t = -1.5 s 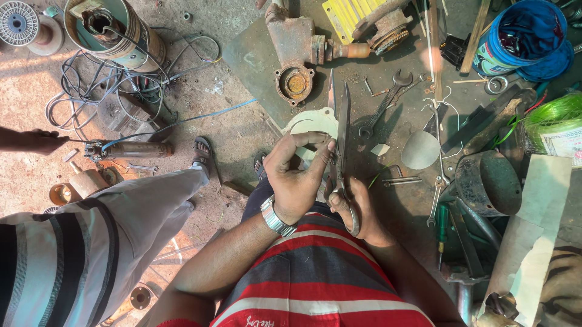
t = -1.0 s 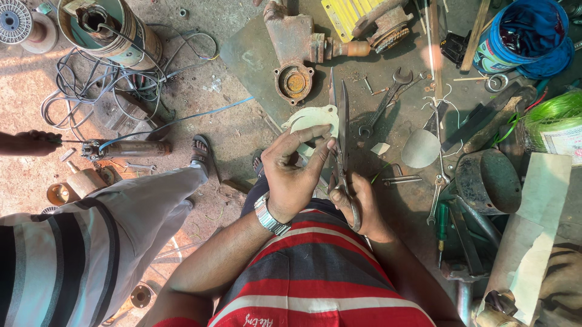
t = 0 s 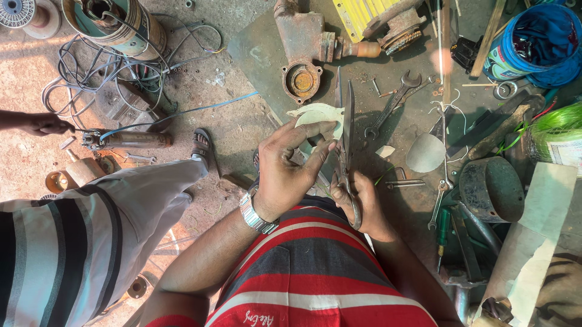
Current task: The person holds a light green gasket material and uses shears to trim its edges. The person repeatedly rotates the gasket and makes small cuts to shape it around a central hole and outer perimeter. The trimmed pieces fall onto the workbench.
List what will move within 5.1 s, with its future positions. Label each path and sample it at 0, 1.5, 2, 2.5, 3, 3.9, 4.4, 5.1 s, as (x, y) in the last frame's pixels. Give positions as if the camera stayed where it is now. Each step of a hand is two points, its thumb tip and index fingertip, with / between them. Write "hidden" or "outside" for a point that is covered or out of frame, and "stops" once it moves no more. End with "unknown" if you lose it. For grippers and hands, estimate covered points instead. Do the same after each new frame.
light green ring gasket: (319, 125) (171, 169) (204, 167) (226, 130) (247, 115) (255, 122) (256, 122) (263, 121)
large metal shears: (345, 163) (248, 135) (267, 153) (281, 146) (301, 143) (310, 144) (313, 144) (317, 143)
left hand: (331, 145)/(331, 123) (192, 167)/(178, 163) (227, 166)/(202, 153) (249, 138)/(230, 116) (270, 130)/(253, 102) (275, 143)/(264, 107) (274, 140)/(259, 106) (277, 147)/(273, 104)
right hand: (332, 192)/(333, 186) (267, 157)/(267, 152) (285, 188)/(281, 177) (290, 181)/(278, 161) (304, 177)/(304, 169) (315, 181)/(312, 168) (317, 178)/(318, 169) (318, 178)/(320, 170)

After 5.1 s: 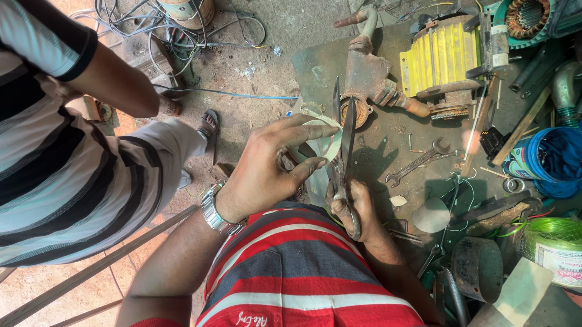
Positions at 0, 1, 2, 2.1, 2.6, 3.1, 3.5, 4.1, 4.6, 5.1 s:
light green ring gasket: (319, 140) (320, 141) (337, 145) (348, 147) (387, 177) (381, 168) (391, 189) (416, 229) (421, 226) (380, 220)
large metal shears: (340, 171) (335, 174) (342, 180) (347, 181) (367, 203) (357, 203) (363, 217) (380, 242) (383, 241) (369, 231)
left hand: (321, 166)/(336, 129) (317, 167)/(334, 134) (324, 170)/(351, 139) (330, 173)/(359, 145) (366, 190)/(408, 176) (356, 177)/(394, 169) (360, 193)/(406, 195) (389, 232)/(437, 238) (404, 224)/(420, 203) (396, 214)/(395, 205)
right hand: (333, 205)/(331, 196) (333, 212)/(324, 198) (327, 210)/(324, 203) (333, 214)/(328, 203) (350, 232)/(340, 217) (330, 221)/(334, 215) (335, 244)/(335, 220) (355, 268)/(363, 245) (357, 264)/(356, 248) (346, 255)/(347, 247)

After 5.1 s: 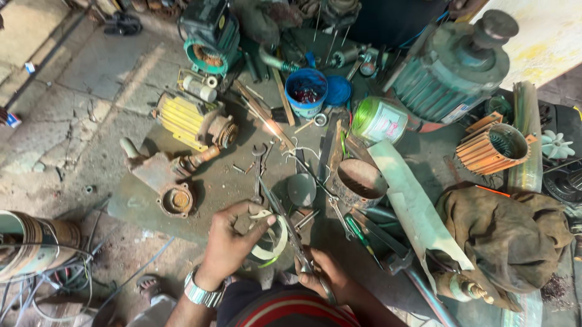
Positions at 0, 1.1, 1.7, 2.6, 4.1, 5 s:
large metal shears: (295, 242) (305, 245) (306, 244) (304, 244) (311, 244) (312, 241)
right hand: (298, 278)/(298, 269) (316, 287)/(310, 271) (313, 278)/(310, 271) (315, 280)/(310, 272) (322, 285)/(315, 270) (319, 281)/(323, 270)

